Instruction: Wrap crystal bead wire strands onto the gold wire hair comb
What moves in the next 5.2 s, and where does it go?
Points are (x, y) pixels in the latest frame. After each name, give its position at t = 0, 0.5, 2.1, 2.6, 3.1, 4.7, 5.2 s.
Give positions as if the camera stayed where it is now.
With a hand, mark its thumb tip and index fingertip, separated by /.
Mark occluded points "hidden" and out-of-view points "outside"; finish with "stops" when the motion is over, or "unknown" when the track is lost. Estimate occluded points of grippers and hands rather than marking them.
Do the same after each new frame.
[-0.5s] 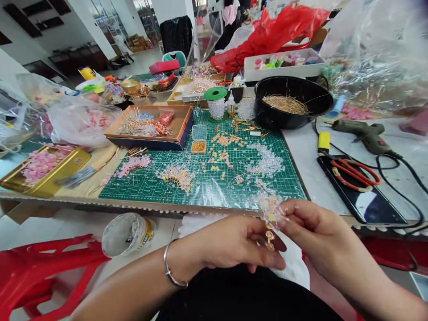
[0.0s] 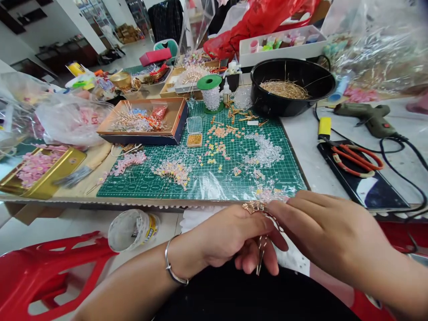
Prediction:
beaded gold wire hair comb: (263, 205) (273, 199) (258, 188) (241, 105) (258, 65) (268, 135) (278, 182)
orange-handled pliers: (352, 158) (352, 158) (352, 158) (345, 155) (332, 101) (332, 139) (332, 139)
left hand: (268, 220)/(281, 248) (275, 212)/(290, 246) (245, 193)/(243, 213) (229, 115)/(227, 133) (251, 78)/(245, 92) (256, 142)/(257, 158) (265, 188)/(260, 209)

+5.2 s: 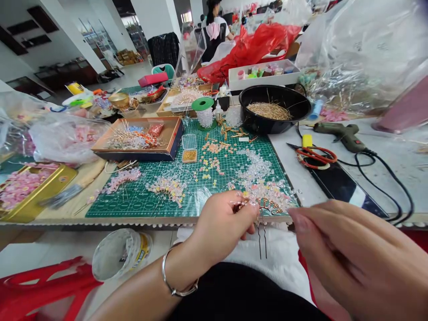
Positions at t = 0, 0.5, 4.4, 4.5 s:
beaded gold wire hair comb: (266, 199) (266, 203) (263, 208) (264, 207)
left hand: (256, 204)/(252, 226) (260, 211)/(258, 226) stops
right hand: (296, 219)/(291, 224) (304, 235)/(297, 215) (276, 214)/(274, 195) unknown

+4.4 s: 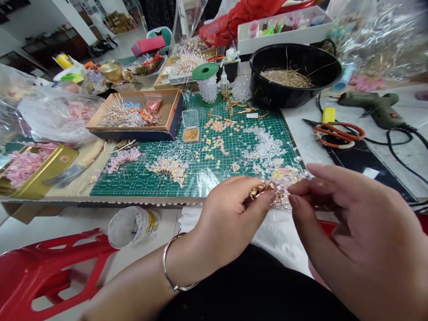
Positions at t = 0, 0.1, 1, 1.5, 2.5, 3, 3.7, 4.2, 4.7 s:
beaded gold wire hair comb: (276, 189) (277, 188) (319, 259) (339, 292) (319, 235) (316, 247) (306, 209) (270, 81) (308, 33)
orange-handled pliers: (336, 134) (336, 134) (336, 134) (336, 134) (336, 134) (336, 134) (336, 134) (338, 119) (358, 80)
left hand: (274, 192)/(259, 215) (274, 192)/(258, 216) (306, 253)/(310, 253) (317, 289)/(307, 284) (307, 211)/(280, 222) (311, 227)/(286, 237) (280, 190)/(260, 201) (252, 92)/(255, 100) (291, 46)/(283, 65)

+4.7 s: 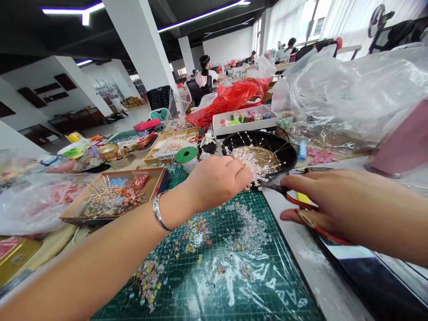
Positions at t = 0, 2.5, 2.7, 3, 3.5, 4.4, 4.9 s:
beaded gold wire hair comb: (253, 163) outside outside outside outside (141, 316) (121, 315)
orange-handled pliers: (304, 210) (357, 244) stops
crystal bead wire strand: hidden hidden hidden hidden hidden (216, 275) (257, 240)
left hand: (241, 175)/(242, 178) outside outside outside outside outside outside

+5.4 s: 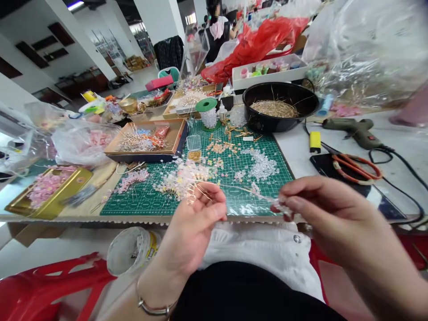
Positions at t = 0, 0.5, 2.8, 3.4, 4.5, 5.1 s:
beaded gold wire hair comb: (191, 181) (220, 198) (237, 236) (213, 200) (222, 204) (221, 202)
crystal bead wire strand: (281, 207) (272, 251) hidden (265, 269) (271, 256) (263, 250)
left hand: (225, 206)/(218, 193) (260, 232)/(251, 228) (272, 303)/(246, 283) (248, 235)/(238, 221) (255, 232)/(244, 228) (256, 231)/(246, 229)
right hand: (283, 208)/(282, 200) (279, 244)/(269, 242) unknown

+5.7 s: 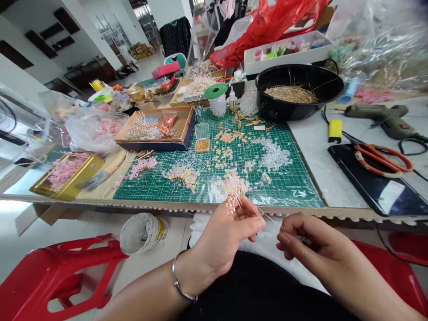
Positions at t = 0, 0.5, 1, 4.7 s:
beaded gold wire hair comb: (233, 189) (240, 195) (297, 256) (291, 269)
crystal bead wire strand: (294, 235) (297, 247) (328, 235) (328, 288)
left hand: (268, 224)/(256, 220) (275, 232)/(261, 229) (298, 268)/(277, 277) (280, 262)/(279, 250)
right hand: (280, 237)/(285, 243) (308, 243)/(310, 248) (318, 204)/(311, 205) unknown

